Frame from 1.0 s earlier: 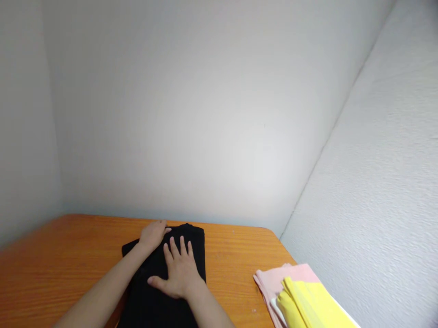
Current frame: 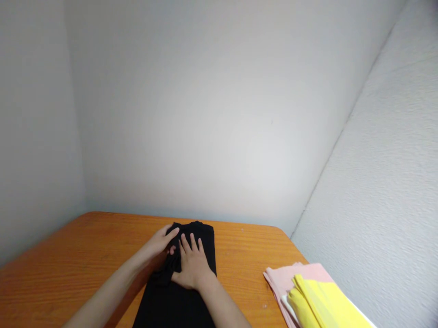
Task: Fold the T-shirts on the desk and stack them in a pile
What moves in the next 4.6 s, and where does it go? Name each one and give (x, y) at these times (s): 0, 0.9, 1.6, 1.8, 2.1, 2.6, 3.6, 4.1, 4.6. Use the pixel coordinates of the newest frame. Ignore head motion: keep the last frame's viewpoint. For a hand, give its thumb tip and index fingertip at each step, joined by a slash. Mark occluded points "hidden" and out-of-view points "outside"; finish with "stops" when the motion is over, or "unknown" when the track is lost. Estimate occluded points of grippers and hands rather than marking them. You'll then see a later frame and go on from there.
black T-shirt with white logo: (180, 280) (188, 283) (179, 326) (179, 326) (179, 326) (179, 326) (179, 326) outside outside
left hand: (180, 230)/(180, 238) (193, 292)/(192, 256) (188, 279)/(190, 255) (183, 272)/(186, 249) (163, 286)/(178, 263) (160, 282)/(178, 266) unknown
right hand: (167, 274)/(177, 242) (184, 246)/(180, 237) (181, 248)/(181, 233) (192, 261)/(195, 240) (200, 292)/(204, 263) (200, 298)/(204, 265) unknown

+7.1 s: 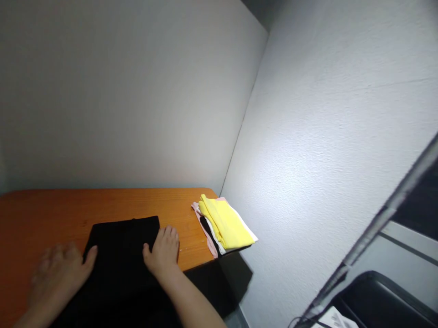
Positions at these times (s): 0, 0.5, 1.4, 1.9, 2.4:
black T-shirt with white logo: (120, 264) (142, 266) (233, 230) (232, 233) (239, 227)
white T-shirt: (214, 237) (214, 237) (214, 237) (214, 237) (223, 229)
black T-shirt: (208, 231) (208, 231) (208, 231) (208, 231) (219, 228)
right hand: (146, 247)/(162, 231) (163, 260)/(170, 247) (240, 229)/(240, 222) (236, 222)/(238, 221) (237, 220)/(236, 220)

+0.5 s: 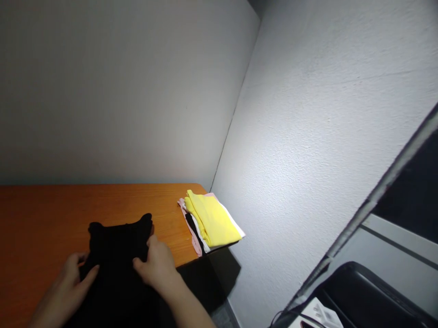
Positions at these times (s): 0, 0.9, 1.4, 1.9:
black T-shirt with white logo: (118, 269) (220, 226) (220, 229) (227, 223)
white T-shirt: (200, 233) (200, 233) (200, 233) (209, 225)
black T-shirt: (193, 228) (193, 228) (193, 228) (203, 225)
left hand: (98, 261)/(88, 260) (209, 227)/(205, 208) (191, 218)/(185, 214) (208, 206)/(209, 211)
right hand: (136, 263)/(146, 247) (226, 225)/(227, 218) (223, 218)/(225, 216) (224, 216)/(223, 216)

